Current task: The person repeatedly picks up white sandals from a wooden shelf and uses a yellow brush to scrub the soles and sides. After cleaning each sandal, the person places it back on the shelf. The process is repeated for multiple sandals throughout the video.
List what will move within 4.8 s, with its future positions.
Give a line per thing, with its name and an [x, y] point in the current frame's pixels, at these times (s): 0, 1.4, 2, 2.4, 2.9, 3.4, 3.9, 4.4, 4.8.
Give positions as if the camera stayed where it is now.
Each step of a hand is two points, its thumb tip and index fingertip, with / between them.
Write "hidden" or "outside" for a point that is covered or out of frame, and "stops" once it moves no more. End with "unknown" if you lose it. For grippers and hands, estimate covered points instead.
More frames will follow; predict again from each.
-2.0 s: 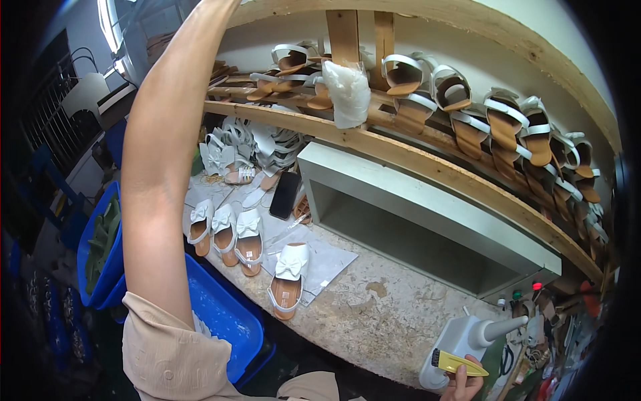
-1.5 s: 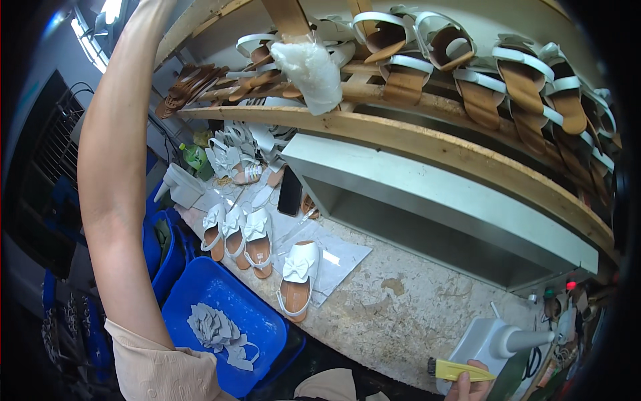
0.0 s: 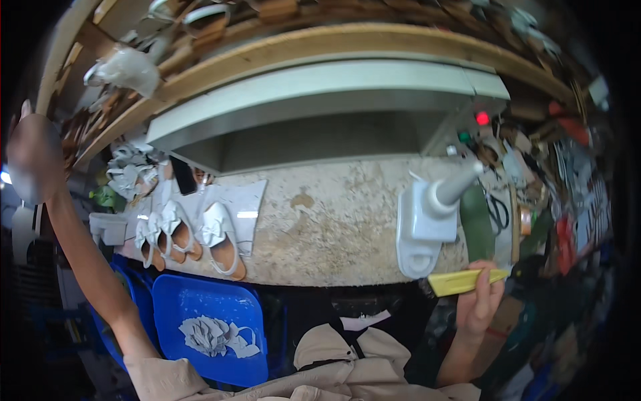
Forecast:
yellow brush: [461, 282] [400, 289] [420, 327] [447, 268] [439, 264] [396, 281] [403, 284] [398, 304] [395, 309]
white sandal with bow: [28, 178] [367, 243] [337, 319] [320, 299] [326, 297] [346, 297] [344, 292] [344, 295] [344, 302]
right hand: [485, 270]/[473, 265] [365, 285]/[365, 269] [407, 317]/[407, 303] [447, 271]/[447, 261] [438, 267]/[436, 260] [399, 287]/[402, 273] [407, 290]/[414, 274] [394, 309]/[405, 304] [399, 315]/[398, 312]

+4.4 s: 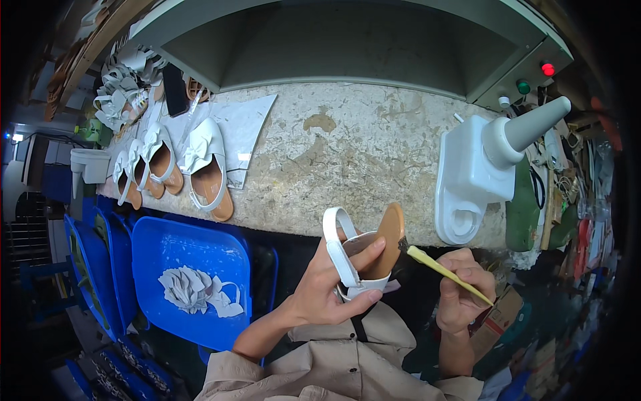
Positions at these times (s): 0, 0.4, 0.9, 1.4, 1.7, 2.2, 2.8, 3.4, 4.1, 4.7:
yellow brush: [446, 273] [435, 280] [448, 283] [426, 272] [411, 280] [418, 297] [407, 295] [413, 332] [488, 223] [420, 263]
white sandal with bow: [367, 253] [368, 263] [366, 274] [355, 268] [351, 265] [355, 262] [353, 263] [357, 258] [332, 247] [354, 249]
left hand: [374, 297]/[380, 242] [374, 299]/[386, 245] [371, 306]/[383, 249] [357, 286]/[367, 238] [355, 279]/[363, 233] [343, 265]/[369, 245] [336, 250]/[365, 247] [335, 236]/[360, 237] [297, 266]/[329, 222] [346, 272]/[349, 221]
right hand: [439, 279]/[456, 272] [438, 288]/[441, 284] [446, 284]/[458, 274] [424, 277]/[436, 264] [404, 285]/[419, 275] [409, 302]/[426, 293] [408, 302]/[413, 294] [421, 327]/[424, 325] [488, 227]/[487, 214] [425, 272]/[434, 249]

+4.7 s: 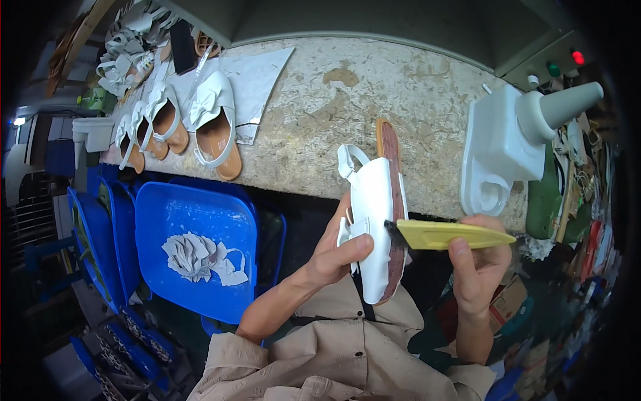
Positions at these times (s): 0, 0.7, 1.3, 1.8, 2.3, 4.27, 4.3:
yellow brush: [449, 236] [437, 294] [426, 307] [451, 298] [447, 265] [518, 209] [519, 213]
white sandal with bow: [377, 215] [378, 214] [378, 217] [373, 217] [371, 216] [386, 242] [392, 243]
left hand: [368, 239]/[370, 183] [375, 221]/[377, 176] [374, 212]/[381, 177] [368, 209]/[375, 174] [369, 212]/[376, 175] [395, 275]/[382, 215] [401, 275]/[391, 220]
right hand: [454, 246]/[465, 221] [430, 299]/[451, 293] [422, 323]/[423, 326] [449, 299]/[466, 283] [453, 267]/[460, 241] [522, 212]/[518, 197] [526, 215]/[521, 199]

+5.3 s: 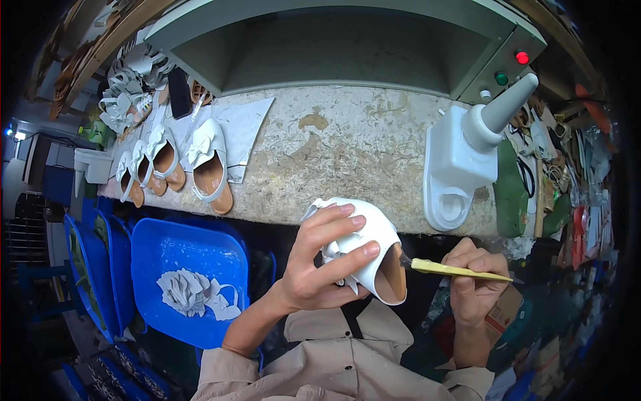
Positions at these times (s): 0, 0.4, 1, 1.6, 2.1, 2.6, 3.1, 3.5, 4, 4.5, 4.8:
yellow brush: [457, 271] [465, 275] [449, 288] [441, 303] [427, 294] [390, 293] [407, 290] [404, 307] [424, 225] [387, 313] [366, 309]
white sandal with bow: [363, 249] [365, 253] [367, 258] [362, 256] [357, 252] [356, 257] [357, 263] [356, 263] [357, 271] [359, 261] [359, 263]
left hand: [369, 276]/[379, 248] [371, 280]/[377, 240] [374, 288]/[376, 234] [376, 293]/[367, 228] [372, 283]/[357, 218] [354, 265]/[356, 221] [346, 251]/[362, 232] [340, 249]/[357, 223] [342, 257]/[367, 240] [333, 228]/[356, 234] [329, 231]/[358, 238]
right hand: [456, 279]/[470, 267] [468, 277]/[479, 275] [465, 299]/[458, 294] [443, 306]/[449, 305] [426, 306]/[435, 295] [392, 307]/[401, 304] [391, 310]/[404, 300] [397, 311]/[411, 299] [434, 229]/[432, 210] [389, 317]/[396, 313] [367, 319]/[373, 309]

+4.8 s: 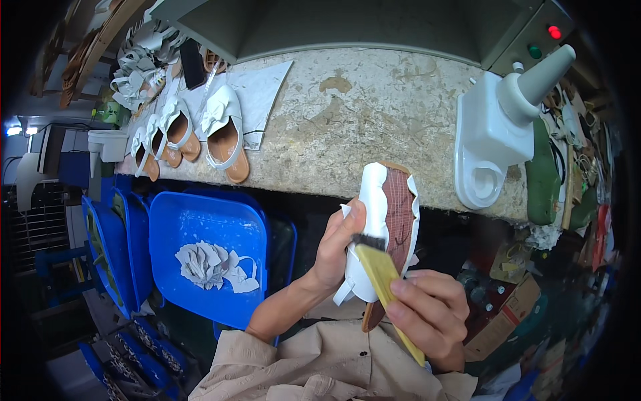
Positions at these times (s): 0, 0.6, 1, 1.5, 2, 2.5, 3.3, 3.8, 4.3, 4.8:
yellow brush: [388, 293] [479, 302] [430, 303] [485, 290] [508, 193] [506, 196] [454, 208] [448, 245] [431, 275] [437, 281]
white sandal with bow: [383, 239] [370, 232] [375, 210] [353, 193] [351, 190] [364, 192] [382, 195] [383, 193] [380, 186] [377, 183]
left hand: [352, 202]/[383, 210] [335, 184]/[370, 182] [325, 172]/[352, 147] [331, 205]/[363, 181] [306, 184]/[358, 172] [340, 194]/[358, 185] [377, 206]/[386, 187] [379, 197]/[386, 181] [383, 190]/[381, 169] [385, 194]/[371, 158]
right hand: [388, 304]/[396, 295] [456, 310]/[473, 297] [411, 285]/[424, 267] [476, 296]/[480, 258] [507, 198]/[506, 186] [509, 190]/[504, 184] [455, 218]/[464, 198] [444, 251]/[455, 238] [428, 282]/[435, 273] [437, 284]/[443, 280]

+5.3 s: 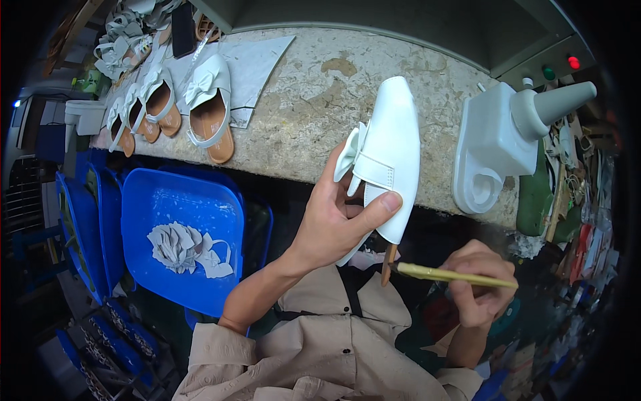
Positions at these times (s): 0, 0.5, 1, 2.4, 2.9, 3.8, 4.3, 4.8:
yellow brush: [451, 276] [455, 259] [444, 263] [446, 257] [461, 241] [475, 202] [469, 213] [489, 163]
white sandal with bow: [384, 175] [374, 168] [367, 162] [373, 153] [381, 169] [378, 180] [380, 186] [376, 195]
left hand: [394, 197]/[364, 137] [389, 182]/[359, 138] [383, 154]/[353, 127] [373, 120]/[394, 129] [378, 128]/[410, 137] [376, 167]/[393, 153] [370, 190]/[397, 176] [367, 213]/[389, 166]
right hand: [447, 276]/[457, 266] [453, 265]/[463, 252] [444, 272]/[456, 259] [450, 284]/[453, 266] [473, 248]/[478, 225] [481, 211]/[486, 186] [478, 216]/[482, 189] [495, 173]/[504, 145]

